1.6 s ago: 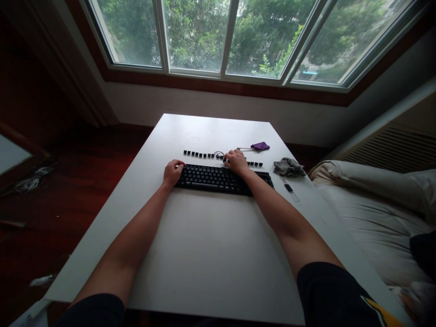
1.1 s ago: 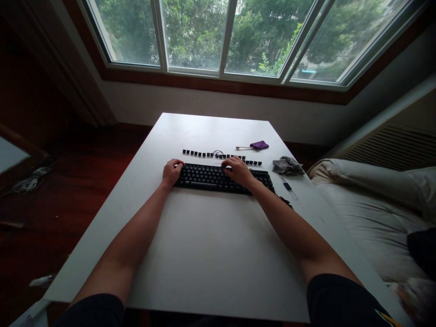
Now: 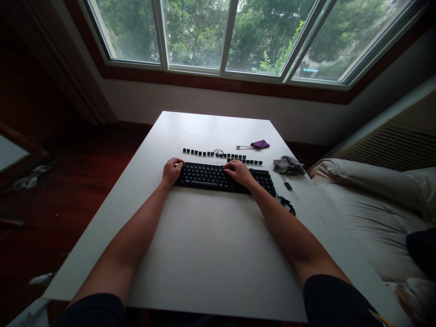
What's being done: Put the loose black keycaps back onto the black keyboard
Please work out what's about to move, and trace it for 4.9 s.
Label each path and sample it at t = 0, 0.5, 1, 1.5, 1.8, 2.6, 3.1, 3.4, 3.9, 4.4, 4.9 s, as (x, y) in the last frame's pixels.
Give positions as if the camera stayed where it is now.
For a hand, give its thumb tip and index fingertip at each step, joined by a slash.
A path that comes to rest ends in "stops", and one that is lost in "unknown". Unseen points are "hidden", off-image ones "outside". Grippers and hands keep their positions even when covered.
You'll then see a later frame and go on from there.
left hand: (181, 164)/(185, 164) (181, 164)/(185, 164) (182, 164)/(185, 164) (182, 164)/(186, 164) (183, 164)/(186, 164) (183, 163)/(186, 164) (214, 186)/(218, 174) (216, 190)/(218, 174) (215, 189)/(215, 175) (222, 191)/(223, 173) (223, 189)/(222, 171)
right hand: (225, 170)/(224, 169) (226, 172)/(225, 171) (229, 159)/(228, 166) (233, 169)/(229, 170) (231, 172)/(226, 172) (234, 173)/(229, 176) (232, 174)/(229, 177) (235, 171)/(231, 172) (228, 175)/(223, 172) (232, 162)/(231, 159) (231, 162)/(229, 160)

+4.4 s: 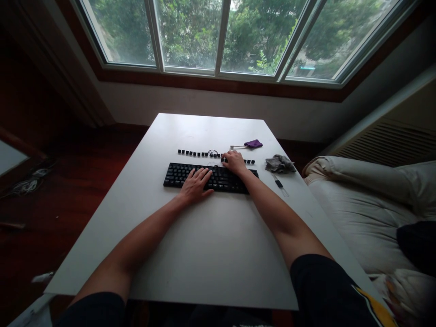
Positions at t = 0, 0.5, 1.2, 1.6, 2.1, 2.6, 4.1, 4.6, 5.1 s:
black keycap: (223, 160) (221, 159) (217, 171) (218, 171) (217, 171) (220, 169) hidden hidden hidden
black keycap: (226, 161) (226, 161) (226, 161) (226, 161) (226, 161) (226, 161) (228, 160) (224, 165) (222, 170)
right hand: (224, 162)/(222, 159) (221, 162)/(220, 160) (219, 174)/(217, 173) (219, 173)/(217, 172) (219, 174)/(217, 173) (222, 172)/(219, 170) (228, 163)/(226, 160) (226, 166)/(223, 163) (223, 174)/(221, 173)

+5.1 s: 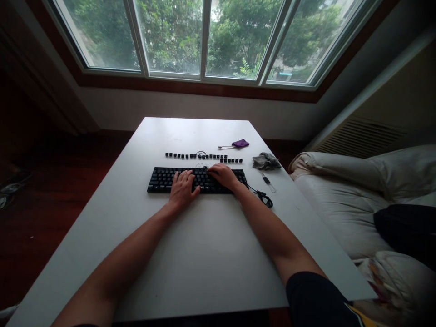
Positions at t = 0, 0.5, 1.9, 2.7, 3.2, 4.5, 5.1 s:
black keycap: (221, 161) (221, 161) (221, 161) (221, 161) (222, 160) (217, 171) (217, 172)
right hand: (210, 173)/(208, 173) (210, 173)/(209, 173) (214, 172)/(209, 172) (201, 180)/(201, 168) (223, 163)/(222, 159) (218, 173)/(216, 172) (218, 174)/(215, 172)

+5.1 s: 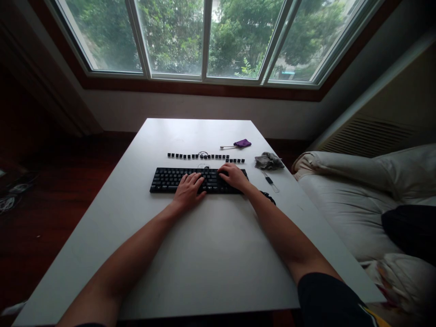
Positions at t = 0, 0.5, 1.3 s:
right hand: (220, 175)/(218, 172) (211, 181)/(212, 167) (226, 165)/(224, 167)

